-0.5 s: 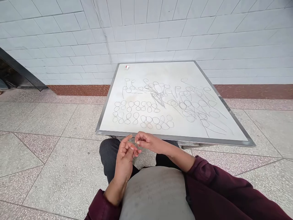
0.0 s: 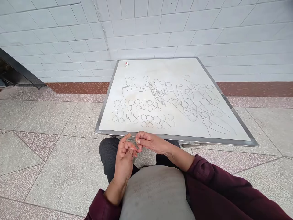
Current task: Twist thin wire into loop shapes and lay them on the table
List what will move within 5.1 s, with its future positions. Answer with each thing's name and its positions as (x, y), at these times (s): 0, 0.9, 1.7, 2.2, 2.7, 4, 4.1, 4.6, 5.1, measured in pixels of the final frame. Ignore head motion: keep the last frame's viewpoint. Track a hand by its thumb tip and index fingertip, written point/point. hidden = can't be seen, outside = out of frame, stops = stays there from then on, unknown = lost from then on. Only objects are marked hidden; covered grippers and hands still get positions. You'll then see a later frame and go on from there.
thin metal wire piece: (136, 144) (138, 150) (138, 148) (136, 148) (134, 150) stops
left hand: (133, 146)/(130, 136) (138, 152)/(134, 142) (136, 151)/(136, 143) (133, 151)/(129, 143) (132, 152)/(127, 143) (131, 152)/(127, 143) (131, 152)/(126, 142) stops
right hand: (137, 141)/(137, 142) (138, 150)/(139, 150) (139, 142)/(134, 141) (139, 150)/(136, 142) (136, 149)/(134, 148) (136, 150)/(133, 152) (136, 150)/(133, 153) (136, 152)/(133, 154) (135, 152)/(133, 155)

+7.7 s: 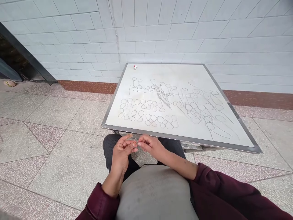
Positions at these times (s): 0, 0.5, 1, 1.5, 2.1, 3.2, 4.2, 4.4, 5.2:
left hand: (135, 143)/(132, 136) (137, 143)/(134, 135) (139, 143)/(135, 135) (139, 142)/(134, 135) (138, 141)/(136, 133) (138, 141)/(138, 135) (138, 142)/(138, 136) (138, 142)/(137, 135) (140, 142)/(136, 134)

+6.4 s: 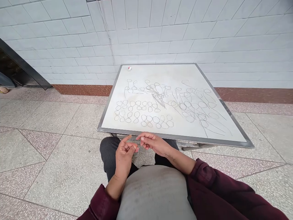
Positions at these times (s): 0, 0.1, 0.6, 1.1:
right hand: (141, 138)/(137, 140) (141, 138)/(137, 140) (141, 137)/(136, 139) (140, 138)/(135, 134)

